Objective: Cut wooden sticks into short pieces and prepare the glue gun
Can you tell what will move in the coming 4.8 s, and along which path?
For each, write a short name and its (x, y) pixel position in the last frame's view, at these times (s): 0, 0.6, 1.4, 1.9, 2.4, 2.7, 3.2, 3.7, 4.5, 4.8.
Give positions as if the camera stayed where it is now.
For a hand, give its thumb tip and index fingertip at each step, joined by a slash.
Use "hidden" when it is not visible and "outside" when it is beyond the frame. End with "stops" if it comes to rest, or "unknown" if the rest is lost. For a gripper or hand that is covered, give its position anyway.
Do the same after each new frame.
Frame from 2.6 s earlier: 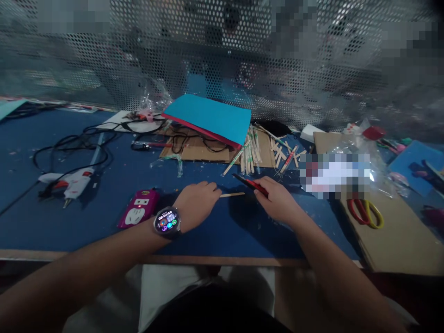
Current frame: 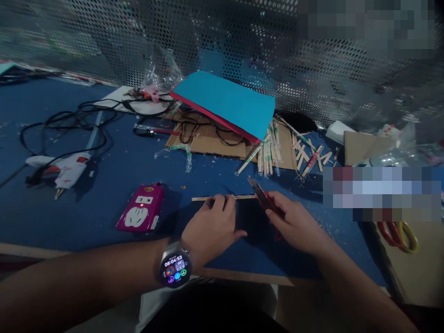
red utility knife: (267, 203) (280, 195) (263, 231) (256, 235) (252, 237) stops
left hand: (243, 231)/(232, 200) (242, 233)/(232, 202) (238, 226)/(238, 200) (230, 221)/(238, 199) (229, 221)/(238, 200) (229, 220)/(239, 199) (227, 221)/(236, 200) (229, 221)/(237, 201) (227, 232)/(233, 208) (228, 233)/(234, 209)
right hand: (267, 210)/(261, 205) (276, 200)/(268, 186) (261, 236)/(248, 206) (255, 240)/(244, 231) (247, 246)/(237, 225) (246, 246)/(236, 225) (246, 248)/(236, 228) (246, 243)/(236, 222) (249, 247)/(238, 224) (251, 243)/(239, 222)

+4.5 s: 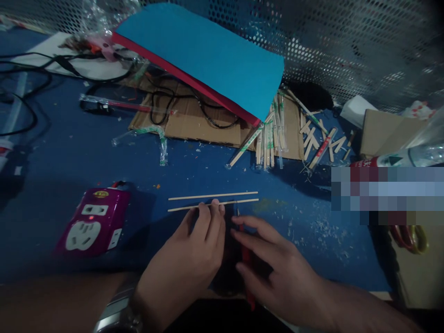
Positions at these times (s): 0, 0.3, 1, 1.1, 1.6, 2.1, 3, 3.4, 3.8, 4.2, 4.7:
right hand: (242, 264)/(228, 235) (245, 260)/(230, 233) (242, 259)/(228, 232) (241, 260)/(228, 232) (240, 260)/(229, 231) (243, 255)/(229, 228) (244, 252)/(228, 225) (244, 250)/(228, 224) (243, 254)/(228, 227) (241, 257)/(226, 229) (249, 237)/(234, 227)

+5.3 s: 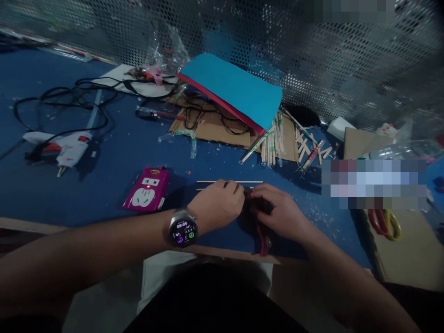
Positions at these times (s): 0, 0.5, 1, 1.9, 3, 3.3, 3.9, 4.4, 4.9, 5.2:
red utility knife: (259, 225) (269, 204) (274, 201) (275, 211) (275, 211) (275, 211) (275, 211) (272, 199) (282, 196) (273, 197)
flat wooden popsicle stick: hidden hidden hidden hidden (287, 151) (251, 186) (249, 188) (251, 199) (247, 191) (245, 188)
left hand: (240, 204)/(235, 199) (241, 200)/(240, 192) (256, 222)/(244, 219) (246, 199)/(246, 196) (239, 196)/(242, 188) (250, 196)/(246, 192) (241, 188)/(237, 195) (244, 200)/(242, 207) (244, 196)/(244, 197) (245, 194)/(245, 194)
right hand: (257, 209)/(246, 201) (258, 196)/(250, 191) (257, 187)/(251, 183) unknown

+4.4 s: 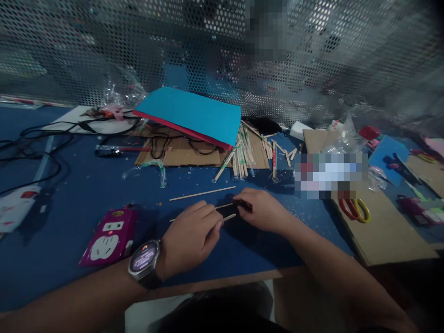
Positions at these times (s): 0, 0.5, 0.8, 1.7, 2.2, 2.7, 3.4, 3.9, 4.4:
red utility knife: (250, 212) (255, 208) (245, 212) (249, 231) (250, 233) (250, 234) (245, 229) (255, 212) (257, 213)
flat wooden popsicle stick: (226, 218) (221, 211) (216, 210) (224, 221) (224, 224) (223, 225) stops
left hand: (219, 222)/(219, 229) (218, 217)/(219, 218) (217, 216)/(218, 216) (226, 226)/(226, 227) (231, 234)/(226, 231) (230, 232)/(226, 232) (227, 232)/(225, 229) (230, 228)/(226, 225) (220, 229)/(220, 224)
right hand: (240, 209)/(231, 203) (243, 193)/(235, 193) (235, 214)/(228, 203) (230, 231)/(236, 224) (230, 231)/(238, 226) (230, 231)/(236, 227) (229, 246)/(230, 230) (240, 212)/(240, 214) (242, 207)/(237, 204)

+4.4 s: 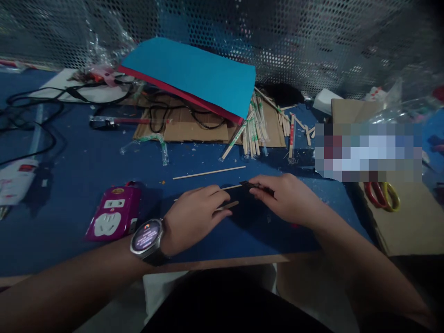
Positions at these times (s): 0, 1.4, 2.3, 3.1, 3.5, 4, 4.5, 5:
red utility knife: (269, 196) (257, 217) (265, 200) (259, 226) stops
flat wooden popsicle stick: (228, 206) (231, 206) (230, 210) (235, 213) (236, 214) (241, 211) (238, 201) (240, 209)
left hand: (227, 210)/(227, 205) (224, 207)/(224, 217) (223, 210)/(225, 213) (233, 210)/(234, 217) (233, 212)/(238, 225) (234, 220)/(232, 238) (239, 217)/(229, 233) (241, 225)/(230, 241)
right hand: (253, 188)/(246, 185) (253, 216)/(241, 207) (254, 199)/(245, 183) (244, 210)/(247, 228) (247, 215)/(243, 231) (250, 197)/(250, 213) (241, 212)/(233, 193) (246, 204)/(237, 193)

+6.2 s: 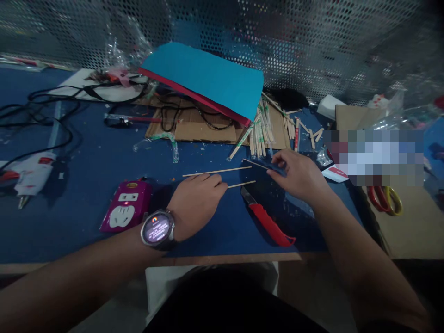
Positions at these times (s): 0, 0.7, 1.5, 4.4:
red utility knife: (268, 221) (267, 201) (250, 211) (261, 223)
thin round wooden stick: (221, 189) (224, 195) (223, 193) (230, 197)
left hand: (219, 191)/(223, 190) (219, 201)/(226, 198) (217, 198)/(229, 193) (229, 210)/(239, 181)
right hand: (269, 170)/(273, 166) (272, 216)/(257, 200) (262, 229)/(242, 203) (265, 208)/(270, 186)

